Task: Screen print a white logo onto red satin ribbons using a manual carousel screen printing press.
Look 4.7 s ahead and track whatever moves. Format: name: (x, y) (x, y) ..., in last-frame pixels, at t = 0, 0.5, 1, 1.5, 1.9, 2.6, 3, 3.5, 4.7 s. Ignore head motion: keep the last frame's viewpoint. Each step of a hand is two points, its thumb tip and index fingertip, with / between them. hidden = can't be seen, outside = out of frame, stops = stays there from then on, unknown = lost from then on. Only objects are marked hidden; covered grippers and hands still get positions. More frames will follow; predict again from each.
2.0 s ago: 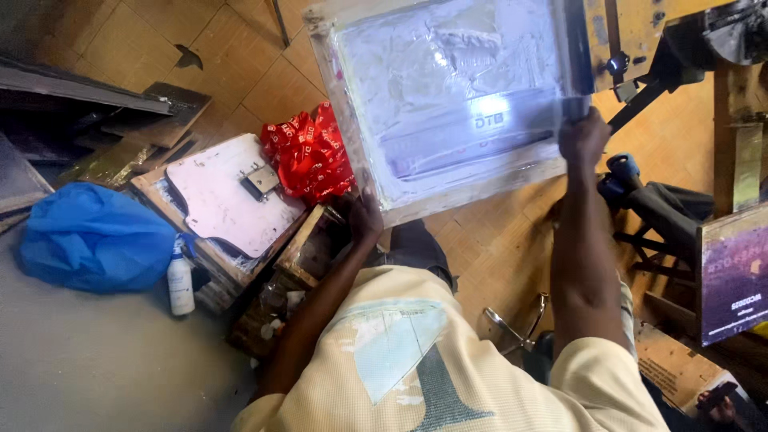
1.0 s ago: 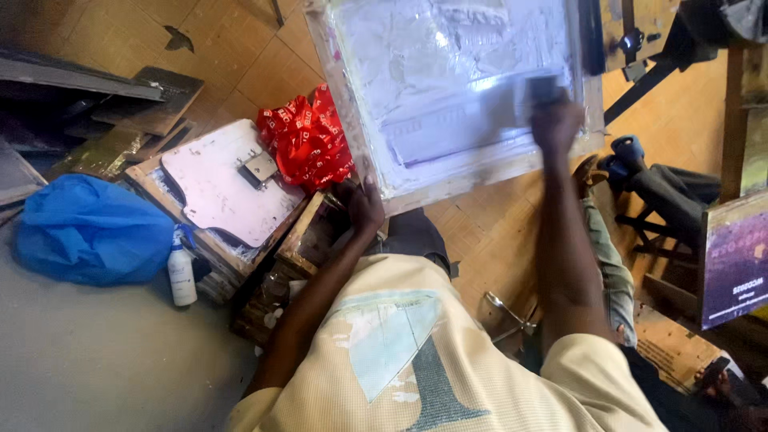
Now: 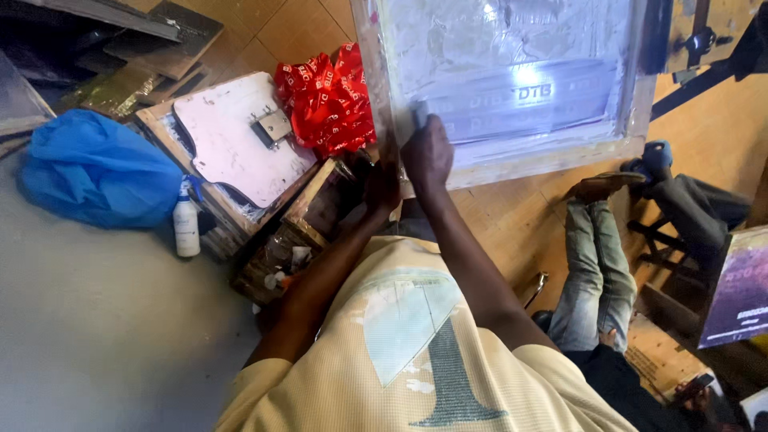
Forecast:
wooden screen printing frame: (504, 54) (502, 60) (522, 64) (559, 57) (679, 139) (673, 28) outside stops
small dark squeegee: (421, 115) (548, 81) (644, 32) (718, 14) hidden hidden hidden hidden hidden
red satin ribbon with logos: hidden hidden hidden hidden (452, 149) (452, 149) (534, 127) (545, 122) (455, 126)
left hand: (398, 168)/(392, 169) (392, 157)/(395, 169) (393, 159)/(385, 162) (410, 169)/(406, 191) (424, 165)/(424, 174) (430, 155)/(422, 154) (427, 150)/(419, 150) (419, 140)/(416, 140) (247, 158)/(253, 156)
right hand: (419, 141)/(425, 129) (537, 89)/(558, 77) (635, 24)/(656, 7) (450, 213)/(446, 200) (496, 304)/(502, 289) (523, 199)/(534, 228) (641, 113)/(626, 125) (669, 96)/(668, 111) (638, 104)/(653, 115)

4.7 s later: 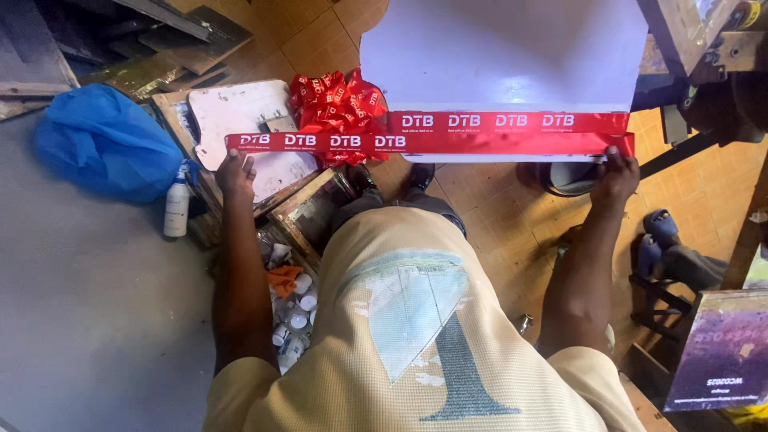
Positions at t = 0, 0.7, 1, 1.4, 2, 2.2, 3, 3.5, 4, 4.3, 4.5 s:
red satin ribbon with logos: (430, 143) (421, 143) (422, 144) (421, 145) (503, 152) (512, 153) stops
red satin ribbon with logos: (506, 121) (506, 121) (506, 121) (506, 121) (506, 121) (506, 121) (503, 134) (511, 131) (525, 130) (552, 132) (528, 134)
left hand: (233, 148)/(240, 147) (223, 153)/(225, 151) (222, 147)/(225, 144) (228, 147)/(227, 146) (379, 154)/(367, 138) (424, 177)/(429, 159) (365, 121)/(378, 139) (395, 147)/(390, 140) (393, 145)/(392, 156) (409, 138)/(414, 136) (339, 139)/(339, 141)
right hand: (612, 146)/(626, 159) (602, 145)/(607, 161) (605, 146)/(609, 159) (603, 142)/(611, 155) (504, 142)/(512, 146) (438, 178)/(445, 160) (631, 119)/(599, 126) (642, 126)/(607, 116) (665, 124)/(665, 127) (717, 152)/(711, 132) (725, 144)/(729, 127)

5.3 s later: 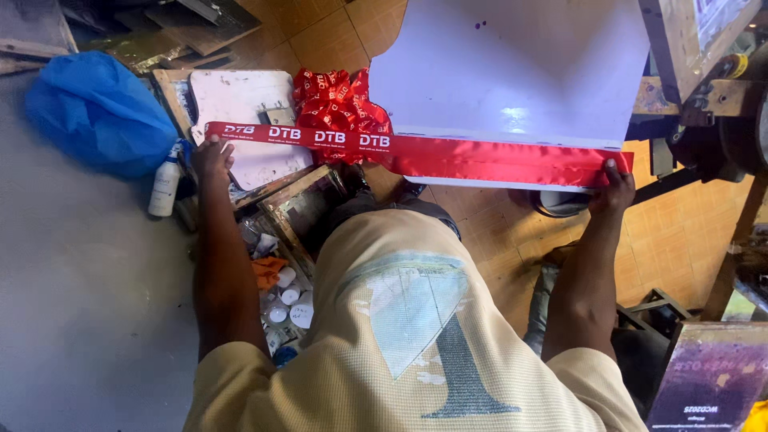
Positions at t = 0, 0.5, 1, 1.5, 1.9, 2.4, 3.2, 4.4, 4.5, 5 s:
wooden screen printing frame: (698, 30) (698, 30) (698, 30) (698, 30) (698, 30) (698, 30) (698, 30) outside outside outside
red satin ribbon with logos: (418, 146) (413, 144) (418, 144) (427, 143) (435, 144) (543, 156) stops
left hand: (219, 134)/(220, 137) (217, 144)/(213, 135) (224, 147)/(217, 142) (208, 138)/(226, 132) (238, 142)/(229, 144) (428, 166)/(432, 148) (429, 166)/(420, 132) (439, 160)/(418, 132) (439, 159)/(418, 132) (433, 153)/(417, 140)
right hand: (609, 159)/(612, 169) (606, 157)/(610, 173) (607, 158)/(610, 174) (616, 163)/(622, 177) (610, 157)/(623, 177) (423, 174)/(431, 152) (441, 167)/(449, 147) (642, 92)/(646, 94) (642, 97)/(644, 99) (548, 174)/(581, 164)

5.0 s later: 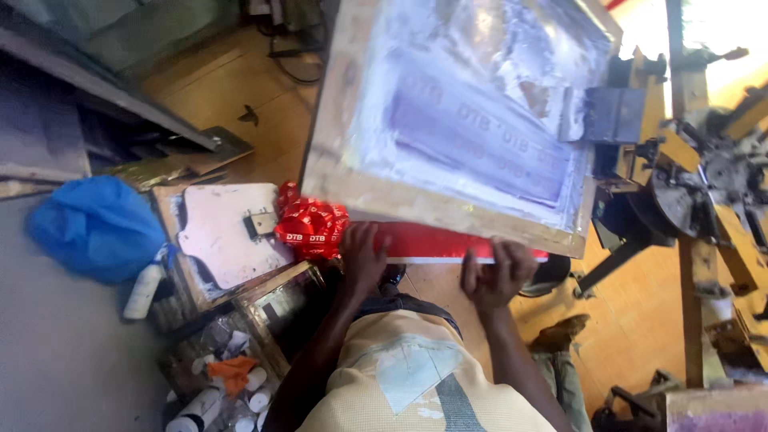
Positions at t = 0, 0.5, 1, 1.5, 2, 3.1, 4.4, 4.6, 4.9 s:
wooden screen printing frame: (474, 114) (471, 142) (434, 193) (429, 191) (426, 186) (391, 179) (395, 178) (397, 176) (405, 175)
small dark squeegee: (606, 115) (606, 115) (531, 181) (516, 209) (480, 222) (503, 225) (502, 220) (455, 220) (336, 211)
left hand: (387, 240)/(374, 230) (321, 246)/(308, 230) (313, 265)/(313, 265) (322, 246)/(321, 254) (330, 240)/(332, 255) (320, 235)/(327, 246) (319, 234)/(324, 244) (316, 236)/(322, 245) (326, 247)/(329, 256)
right hand: (471, 249)/(493, 239) (483, 282)/(484, 277) (542, 169)/(562, 167) (514, 219)/(524, 210) (494, 242)/(502, 228) (514, 241)/(521, 242) (507, 231)/(518, 228) (461, 237)/(471, 233) (358, 228)/(369, 223)

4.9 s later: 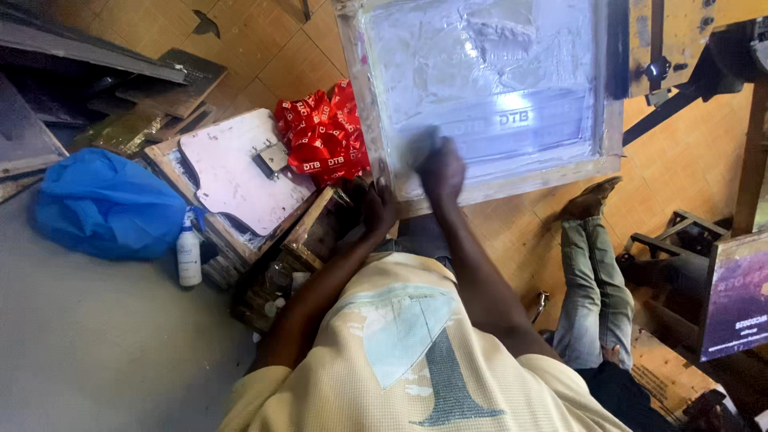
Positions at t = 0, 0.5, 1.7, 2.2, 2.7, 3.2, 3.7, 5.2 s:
wooden screen printing frame: (482, 78) (483, 85) (605, 112) (601, 89) (753, 23) stops
small dark squeegee: (420, 146) (521, 100) (765, 43) (765, 43) (765, 43) hidden hidden hidden
red satin ribbon with logos: hidden hidden (437, 189) (437, 189) (437, 189) (537, 148) (552, 151) (441, 161)
left hand: (383, 181)/(384, 189) (384, 177)/(383, 182) (402, 176)/(413, 195) (397, 163)/(412, 164) (408, 167)/(407, 169) (406, 167)/(401, 169) (413, 162)/(417, 166) (236, 203)/(238, 204)
right hand: (425, 155)/(435, 147) (520, 111)/(531, 101) (469, 302)/(447, 304) (527, 267)/(530, 279) (534, 155)/(534, 154) (624, 122)/(609, 121) (613, 113)/(624, 134) (607, 123)/(613, 131)

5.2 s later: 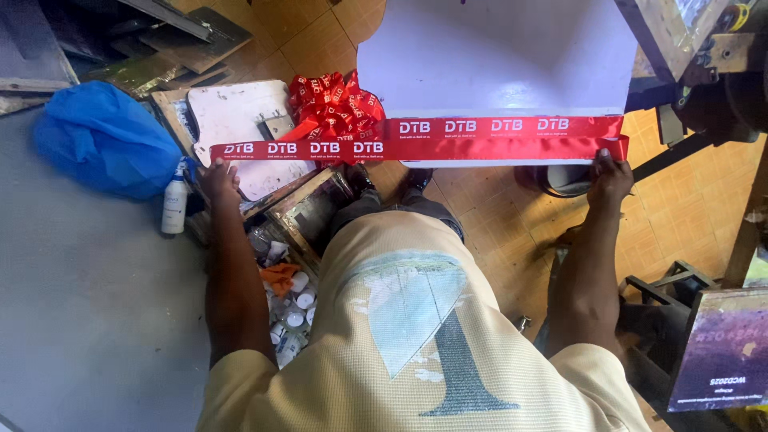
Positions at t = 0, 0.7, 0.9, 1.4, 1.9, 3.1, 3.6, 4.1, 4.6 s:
red satin ribbon with logos: (418, 149) (419, 146) (417, 141) (416, 141) (479, 150) (499, 150) stops
red satin ribbon with logos: (502, 126) (502, 126) (502, 126) (502, 126) (502, 126) (501, 129) (506, 126) (513, 127) (518, 142)
left hand: (220, 159)/(223, 161) (216, 159)/(218, 158) (208, 149)/(222, 145) (228, 148)/(223, 145) (280, 142)/(270, 141) (366, 116)/(384, 136) (391, 139)/(390, 145) (390, 143)/(387, 148) (340, 133)/(334, 129)
right hand: (602, 147)/(607, 156) (605, 144)/(612, 161) (605, 140)/(609, 157) (604, 139)/(611, 153) (575, 148)/(592, 150) (631, 114)/(612, 132) (637, 124)/(619, 128) (647, 134)/(650, 136) (729, 166)/(724, 143)

